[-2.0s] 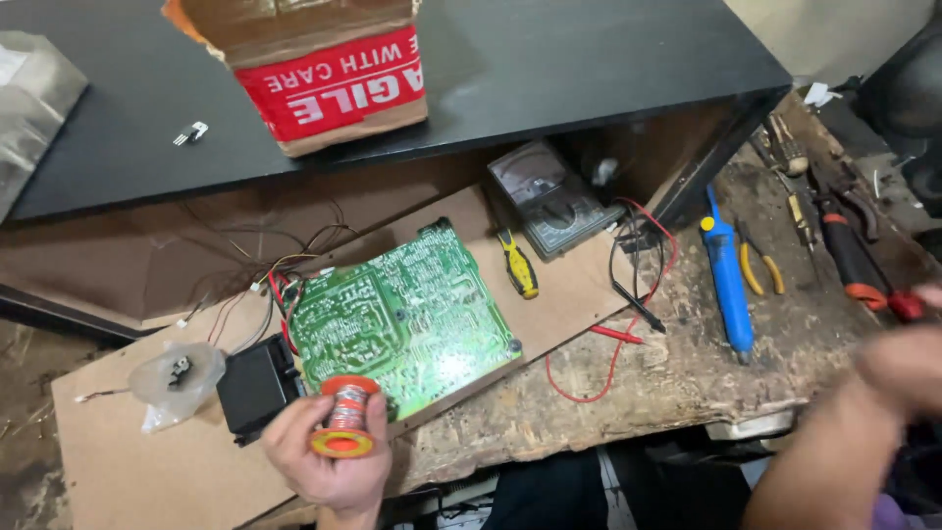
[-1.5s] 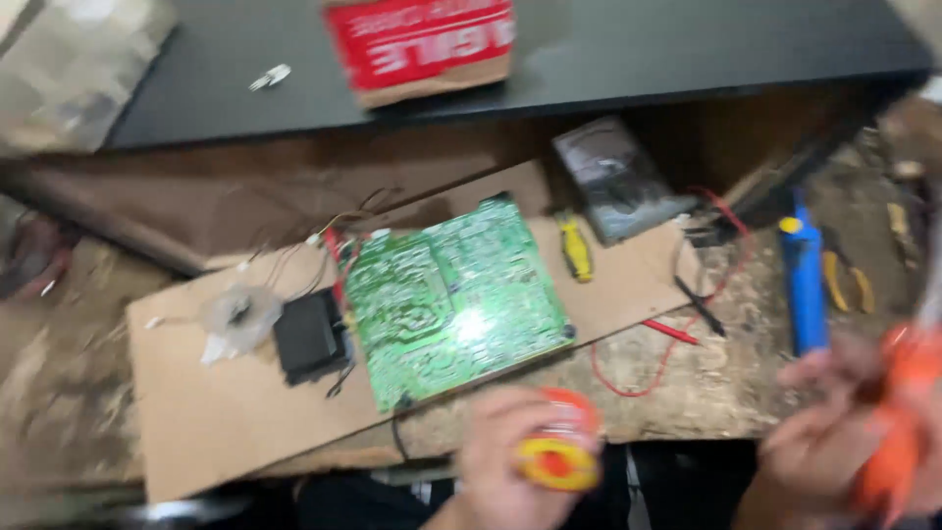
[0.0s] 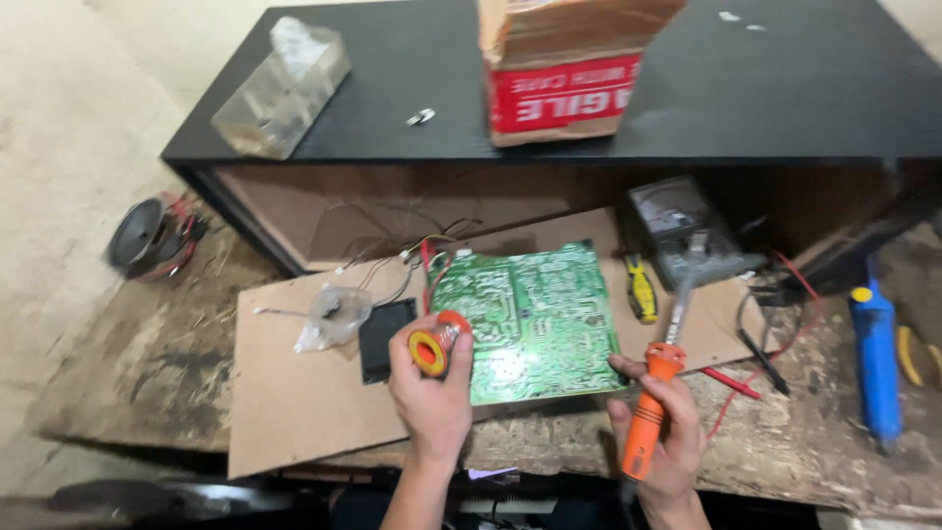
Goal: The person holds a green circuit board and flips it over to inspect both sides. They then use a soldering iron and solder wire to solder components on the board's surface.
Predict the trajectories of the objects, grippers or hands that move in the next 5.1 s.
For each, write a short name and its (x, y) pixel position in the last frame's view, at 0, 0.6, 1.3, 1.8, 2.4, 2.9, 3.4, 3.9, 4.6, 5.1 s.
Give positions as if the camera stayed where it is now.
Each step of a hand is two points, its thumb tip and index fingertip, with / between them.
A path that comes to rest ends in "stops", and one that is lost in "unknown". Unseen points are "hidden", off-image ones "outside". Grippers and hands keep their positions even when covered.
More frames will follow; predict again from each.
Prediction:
orange-handled soldering iron: (661, 371) (747, 402) (726, 410) (686, 429) (689, 423) (689, 424) (688, 423) (732, 425) (679, 436) (725, 427)
orange and yellow solder wire spool: (437, 344) (565, 306) (559, 322) (565, 323) (571, 324) (572, 324) (574, 323) (564, 327) (607, 457) (571, 428)
left hand: (463, 336)/(434, 325) (575, 319)/(562, 278) (571, 331)/(558, 297) (575, 329)/(559, 296) (574, 333)/(560, 298) (576, 334)/(562, 300) (575, 333)/(564, 299) (576, 336)/(554, 302) (643, 456)/(609, 427) (604, 434)/(574, 399)
right hand: (618, 406)/(646, 382) (755, 419)/(765, 400) (748, 414)/(745, 399) (696, 436)/(708, 427) (705, 429)/(709, 419) (708, 432)/(713, 420) (701, 431)/(707, 417) (756, 445)/(750, 421) (650, 458)/(673, 445) (697, 455)/(716, 437)

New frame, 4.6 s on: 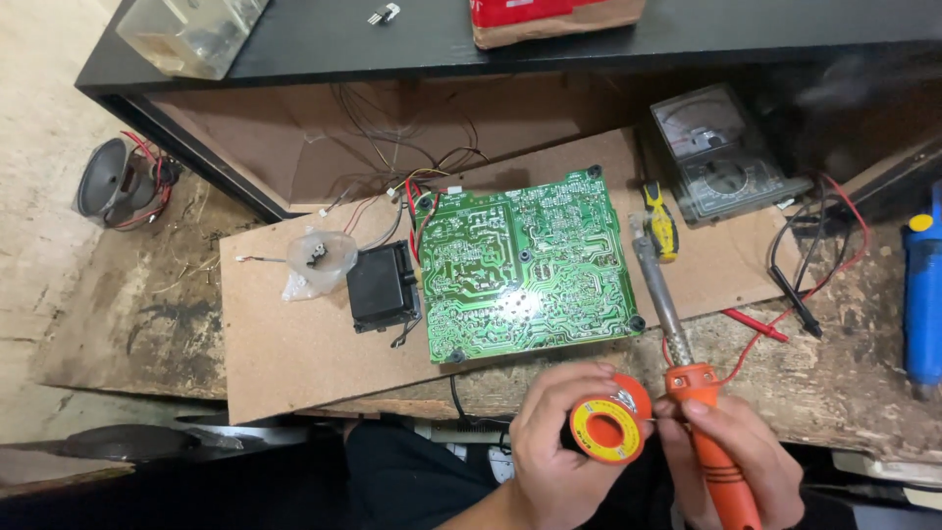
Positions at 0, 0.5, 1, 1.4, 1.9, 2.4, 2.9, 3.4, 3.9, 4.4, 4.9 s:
orange-handled soldering iron: (695, 395) (752, 388) (729, 414) (724, 403) (728, 397) (729, 394) (726, 398) (711, 405) (710, 406) (708, 409) (772, 396)
orange and yellow solder wire spool: (609, 423) (572, 384) (550, 312) (556, 311) (556, 310) (560, 310) (562, 308) (566, 306) (572, 304) (572, 305) (555, 314)
left hand: (652, 422)/(614, 389) (609, 390)/(576, 353) (556, 321)/(538, 287) (560, 321)/(543, 286) (558, 319)/(542, 285) (560, 321)/(542, 284) (563, 318)/(545, 283) (563, 322)/(543, 282) (569, 318)/(550, 276) (569, 320)/(551, 279) (571, 325)/(544, 296)
right hand: (660, 417)/(688, 406) (716, 417)/(740, 399) (751, 426)/(752, 407) (741, 413)/(742, 393) (750, 401)/(745, 378) (752, 402)/(749, 379) (743, 404)/(744, 385) (726, 427)/(730, 396) (723, 431)/(727, 396) (724, 431)/(728, 398) (786, 441)/(794, 396)

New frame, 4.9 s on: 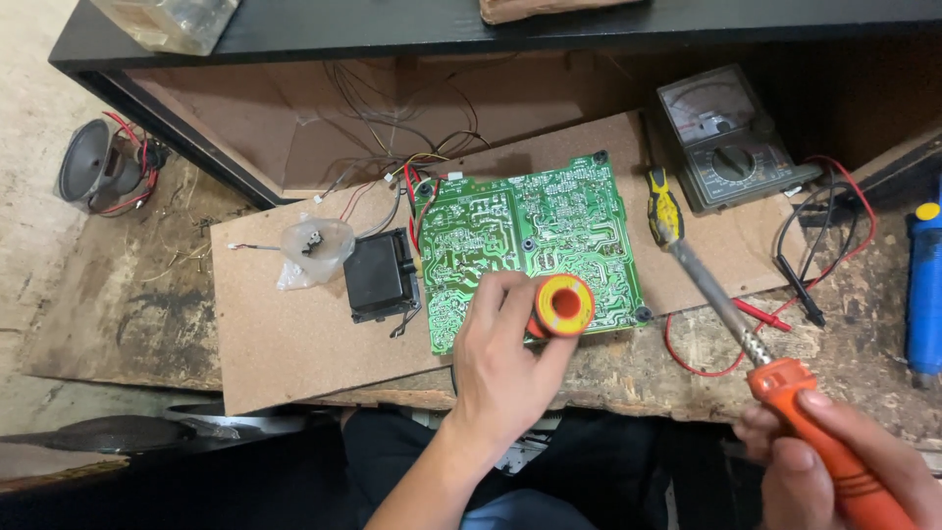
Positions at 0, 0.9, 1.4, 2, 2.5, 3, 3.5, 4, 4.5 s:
orange-handled soldering iron: (787, 392) (763, 409) (702, 430) (693, 429) (687, 428) (693, 427) (690, 426) (693, 424) (700, 431)
orange and yellow solder wire spool: (562, 306) (540, 329) (549, 316) (549, 317) (553, 318) (556, 318) stops
left hand: (578, 318)/(551, 288) (567, 334)/(542, 301) (554, 323)/(539, 292) (557, 324)/(539, 294) (557, 325)/(542, 295) (563, 324)/(544, 295) (565, 322)/(546, 293) stops
right hand: (803, 439)/(810, 391) (760, 462)/(765, 412) (712, 469)/(724, 434) (701, 466)/(708, 433) (695, 465)/(704, 431) (700, 466)/(713, 430) (697, 463)/(707, 429) (705, 463)/(712, 426) (712, 474)/(722, 434)

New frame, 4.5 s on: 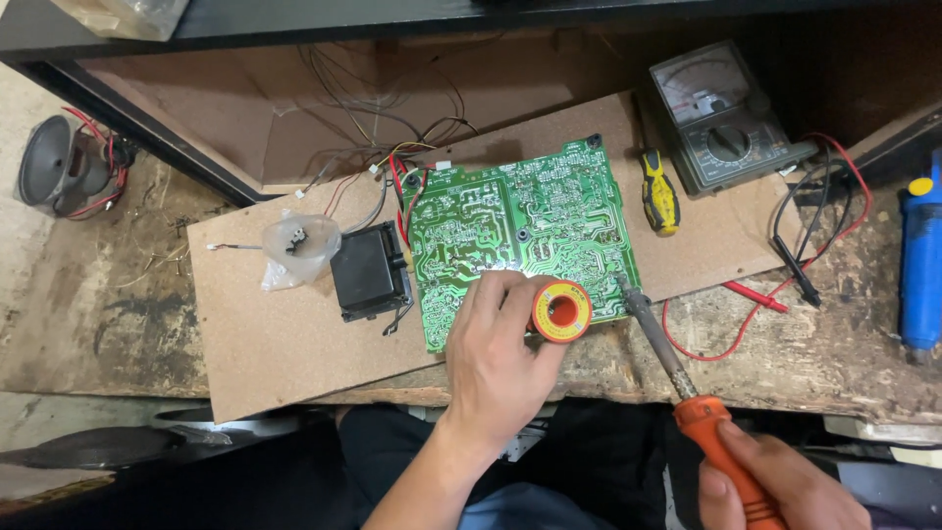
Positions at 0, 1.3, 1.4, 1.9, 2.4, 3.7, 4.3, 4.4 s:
orange and yellow solder wire spool: (561, 311) (571, 307) (572, 306) (571, 304) (569, 303) (579, 302) (586, 297) (586, 297)
left hand: (569, 314)/(548, 287) (574, 312)/(557, 284) (575, 312)/(557, 284) (576, 309)/(554, 281) (575, 308)/(553, 281) (583, 309)/(563, 282) (590, 306)/(566, 274) (590, 308)/(565, 275)
right hand: (718, 465)/(727, 423) (714, 464)/(722, 420) (715, 462)/(725, 421) (715, 463)/(727, 423) (712, 457)/(723, 422) (712, 463)/(724, 419) (680, 484)/(720, 402) (678, 482)/(730, 404)

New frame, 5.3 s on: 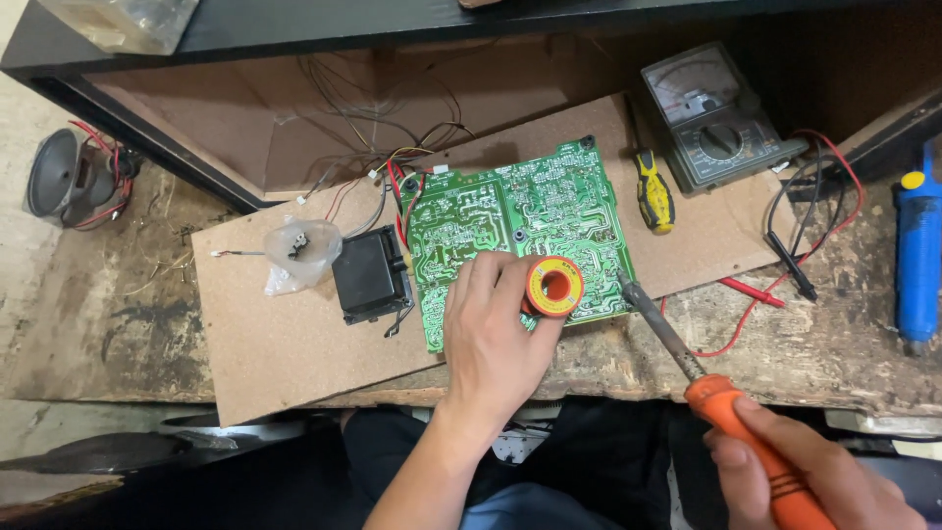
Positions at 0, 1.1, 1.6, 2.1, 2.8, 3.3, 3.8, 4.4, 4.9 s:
orange-handled soldering iron: (718, 402) (765, 398) (822, 341) (857, 306) (810, 322) (804, 333) (807, 333) (806, 332) hidden
right hand: (731, 430)/(747, 394) (797, 432)/(799, 389) unknown

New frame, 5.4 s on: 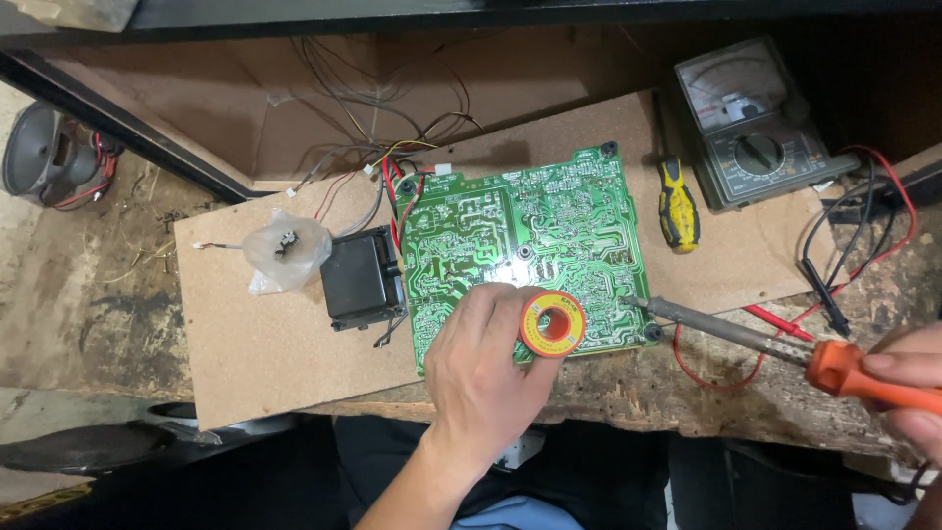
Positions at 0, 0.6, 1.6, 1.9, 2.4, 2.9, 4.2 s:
orange-handled soldering iron: hidden (830, 373) (851, 373) (835, 373) (828, 379) (838, 379) (841, 386)

